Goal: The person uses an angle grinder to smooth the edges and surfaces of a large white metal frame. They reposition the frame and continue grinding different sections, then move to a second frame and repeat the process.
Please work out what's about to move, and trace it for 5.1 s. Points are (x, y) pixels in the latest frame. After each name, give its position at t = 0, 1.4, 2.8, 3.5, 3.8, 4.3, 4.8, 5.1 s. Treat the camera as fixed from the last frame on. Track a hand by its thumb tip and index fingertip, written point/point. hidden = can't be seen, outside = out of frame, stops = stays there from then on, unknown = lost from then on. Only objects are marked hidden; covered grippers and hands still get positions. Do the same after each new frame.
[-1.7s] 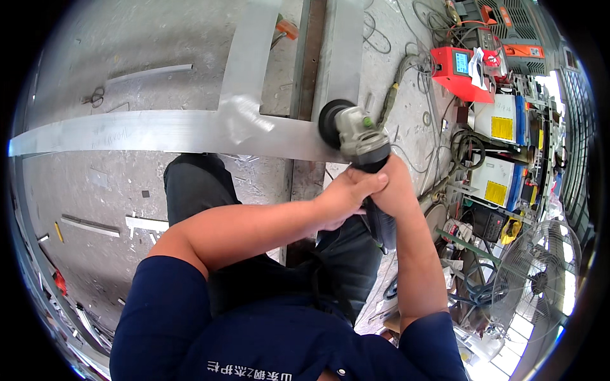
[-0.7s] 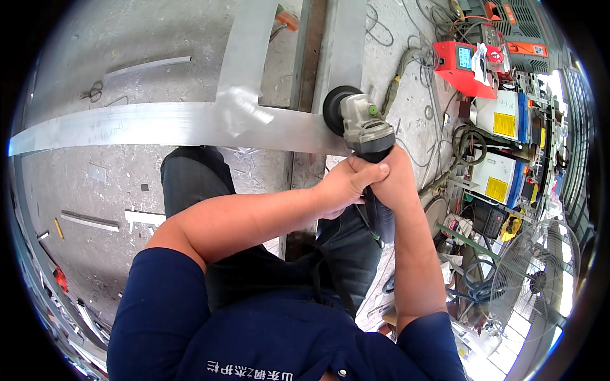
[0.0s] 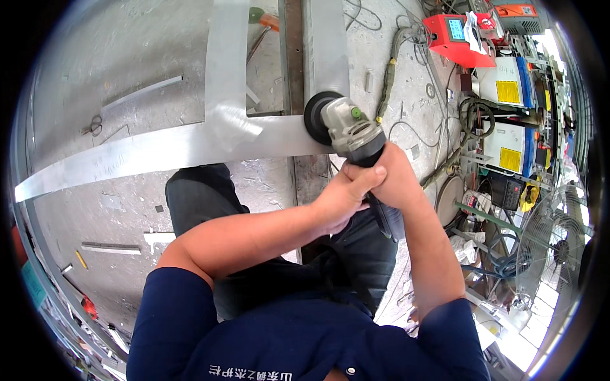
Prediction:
black and silver angle grinder: (362, 150) (362, 186) (413, 201) (384, 178) (369, 172) (356, 169) (361, 167) (362, 166)
left hand: (380, 182)/(378, 181) (388, 205)/(391, 205) (228, 165)/(208, 110) (144, 163)/(138, 125) (142, 159)/(133, 113) (129, 161)/(119, 121) (128, 162)/(121, 133) (126, 161)/(119, 132)
right hand: (349, 182)/(358, 160) (358, 202)/(365, 184) (422, 185)/(408, 189) (394, 161)/(380, 164) (374, 153)/(363, 159) (359, 156)/(349, 159) (360, 160)/(351, 161) (362, 163)/(353, 162)

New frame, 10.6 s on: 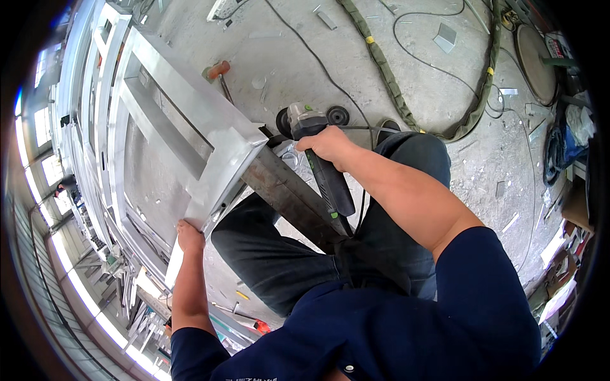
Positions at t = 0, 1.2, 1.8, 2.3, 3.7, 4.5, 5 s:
black and silver angle grinder: (318, 153) (305, 152) (338, 128) (406, 159) (373, 145) (373, 151) (326, 242)
left hand: (196, 232)/(184, 223) (197, 231)/(184, 223) (193, 218)/(187, 215) (203, 203)/(195, 201) (201, 203)/(193, 199) (210, 215)/(200, 208) (225, 213)/(215, 201)
right hand: (299, 146)/(308, 148) (289, 153)/(292, 150) (324, 98)/(322, 115) (419, 129)/(399, 121) (377, 117)/(362, 116) (370, 133)/(358, 141) (317, 214)/(308, 219)

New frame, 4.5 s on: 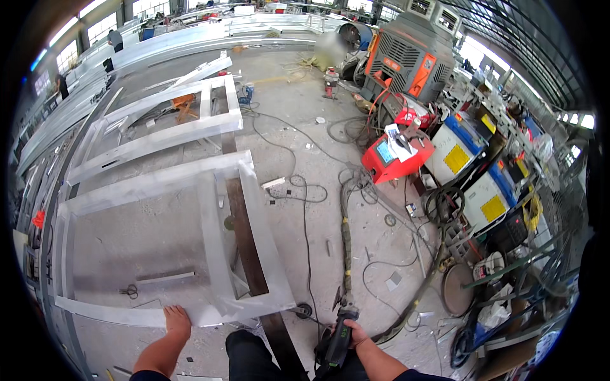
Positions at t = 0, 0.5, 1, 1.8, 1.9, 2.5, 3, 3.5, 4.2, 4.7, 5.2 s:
black and silver angle grinder: (342, 331) (336, 354) (319, 368) outside outside outside outside (285, 370) (267, 334) (267, 333) (267, 329)
left hand: (183, 317)/(176, 306) (197, 325)/(190, 311) (191, 345)/(177, 336) (187, 330)/(178, 314) (185, 330)/(176, 314) (181, 323)/(173, 307) (179, 293)/(170, 289) (201, 302)/(198, 309) (176, 289)/(175, 300) stops
right hand: (345, 322)/(335, 325) (339, 340)/(325, 345) (326, 357)/(310, 359) outside outside outside outside (285, 367)/(280, 366) (269, 328)/(267, 329) (268, 326)/(266, 327) (264, 321)/(262, 321)

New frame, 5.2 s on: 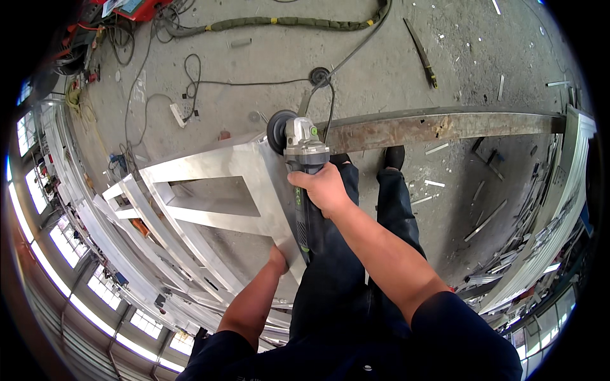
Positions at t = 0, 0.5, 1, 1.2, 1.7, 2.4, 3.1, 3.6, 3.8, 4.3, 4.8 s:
right hand: (291, 182)/(294, 178) (288, 183)/(291, 179) (287, 180)/(290, 178) (286, 180)/(291, 178) (286, 175)/(297, 183) (299, 168)/(305, 165) (298, 166)/(303, 165) (296, 167)/(301, 166) (295, 169)/(300, 165) (294, 171)/(299, 168) (291, 172)/(295, 170)

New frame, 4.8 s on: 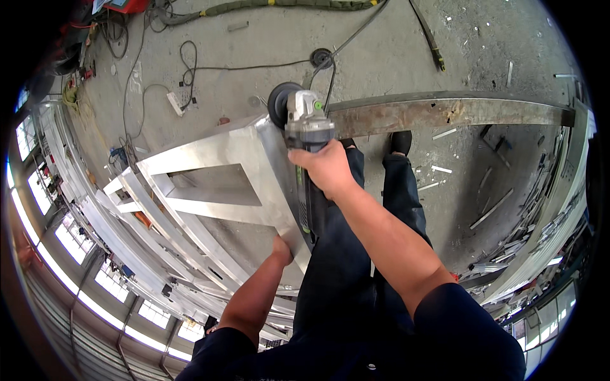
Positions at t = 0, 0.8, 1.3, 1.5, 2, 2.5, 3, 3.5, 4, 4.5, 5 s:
black and silver angle grinder: (308, 151) (309, 156) (308, 152) (318, 151) (316, 157) (317, 158) (316, 157) (312, 162) (309, 163) (325, 141) (365, 50)
left hand: (281, 226)/(297, 224) (278, 226)/(293, 223) (280, 225)/(295, 222) (283, 226)/(296, 223) (285, 228)/(298, 225) (285, 227)/(298, 225) (284, 226)/(298, 223) (283, 225)/(297, 222) (281, 225)/(296, 222) (285, 224)/(299, 221) (300, 208)/(309, 211)
right hand: (292, 158)/(297, 156) (292, 163)/(302, 165) (295, 163)/(300, 159) (304, 155)/(309, 150) (301, 156)/(306, 151) (302, 160)/(306, 156) (302, 162)/(307, 160) (300, 169)/(305, 165) (293, 170)/(299, 166) (312, 146)/(320, 144) (349, 57)/(357, 55)

